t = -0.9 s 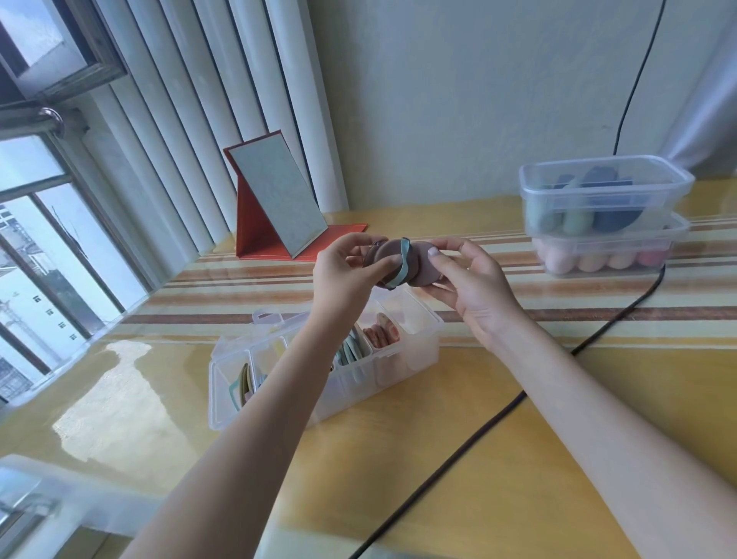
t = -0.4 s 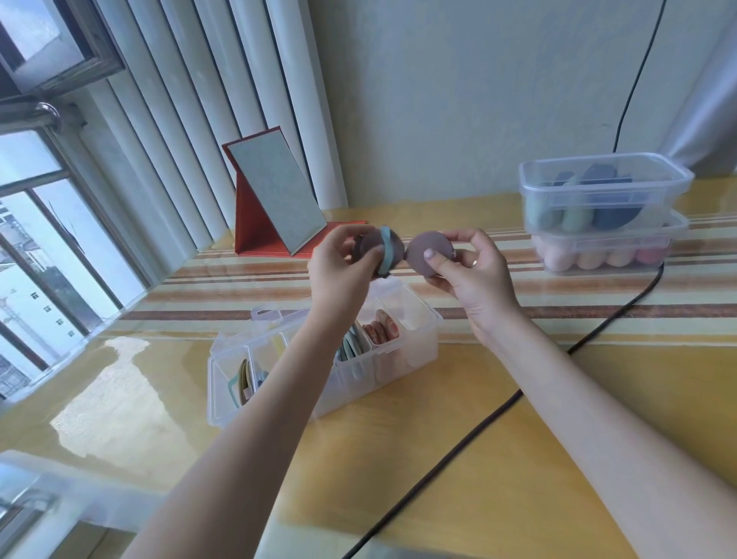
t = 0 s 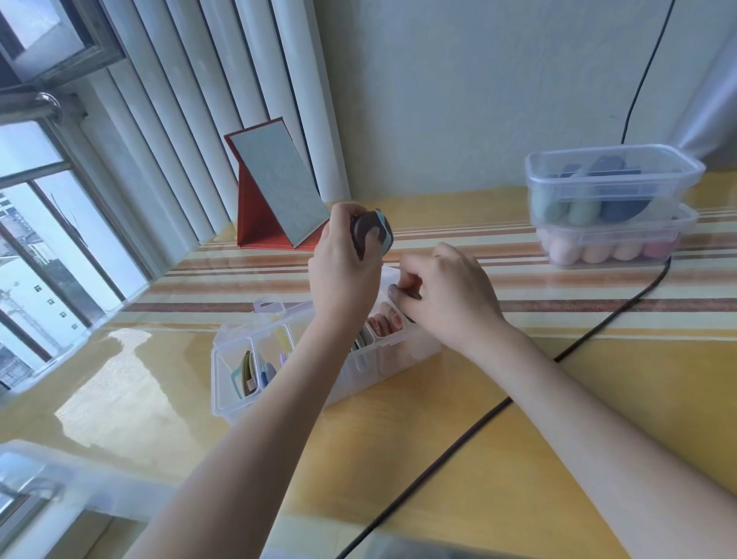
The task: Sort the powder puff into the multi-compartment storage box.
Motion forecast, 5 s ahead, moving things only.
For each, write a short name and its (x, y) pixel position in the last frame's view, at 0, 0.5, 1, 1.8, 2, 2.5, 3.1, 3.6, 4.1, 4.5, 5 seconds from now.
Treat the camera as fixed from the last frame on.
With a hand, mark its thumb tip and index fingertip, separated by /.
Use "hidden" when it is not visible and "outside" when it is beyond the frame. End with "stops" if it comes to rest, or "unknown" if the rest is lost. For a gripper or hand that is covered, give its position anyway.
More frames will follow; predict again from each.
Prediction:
round brown powder puff: (408, 288) (401, 311) (401, 311) hidden hidden hidden hidden hidden hidden hidden hidden
brown powder puff with blue ribbon: (373, 233) (406, 267) (441, 270) (405, 311) (407, 310) (405, 313) (405, 313) hidden hidden hidden hidden
dark brown powder puff: (377, 253) (391, 267) (405, 282) (401, 272) (404, 274) (404, 283) (419, 296) (408, 309) stops
left hand: (367, 228)/(364, 213) (392, 250)/(394, 243) (396, 247)/(397, 259) (384, 245)/(392, 246) (387, 246)/(400, 248) (392, 253)/(404, 256) (388, 263)/(400, 248) (385, 267)/(400, 251) (399, 277)/(415, 297) (391, 275)/(402, 293) (212, 318)/(238, 338)
right hand: (393, 283)/(405, 288) (423, 241)/(425, 262) (440, 248)/(459, 251) (413, 311)/(414, 310) (406, 304)/(405, 309) (405, 261)/(414, 250) (408, 282)/(438, 282) (402, 293)/(417, 300) (409, 259)/(420, 288) (400, 289)/(428, 314) (407, 256)/(389, 268)

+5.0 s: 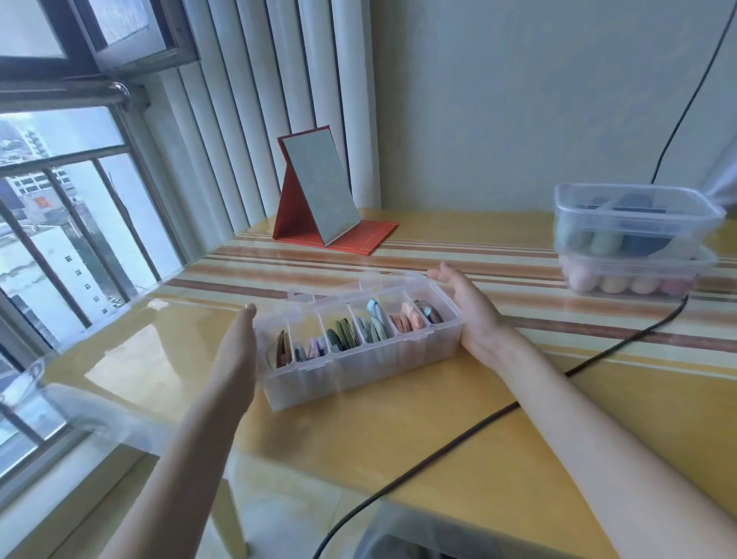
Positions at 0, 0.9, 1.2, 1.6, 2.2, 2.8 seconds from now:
clear compartment box with yellow handle: (359, 343) (433, 299) (432, 300) (431, 301) (429, 295) (453, 235)
left hand: (254, 298)/(270, 321) (361, 275)/(358, 265) (358, 269)/(360, 263) (393, 318)/(361, 261) (392, 314)/(345, 261) (411, 217)/(386, 218)
right hand: (435, 264)/(416, 274) (513, 275)/(510, 256) (510, 272)/(513, 254) (481, 290)/(499, 254) (476, 305)/(499, 261) (518, 229)/(528, 219)

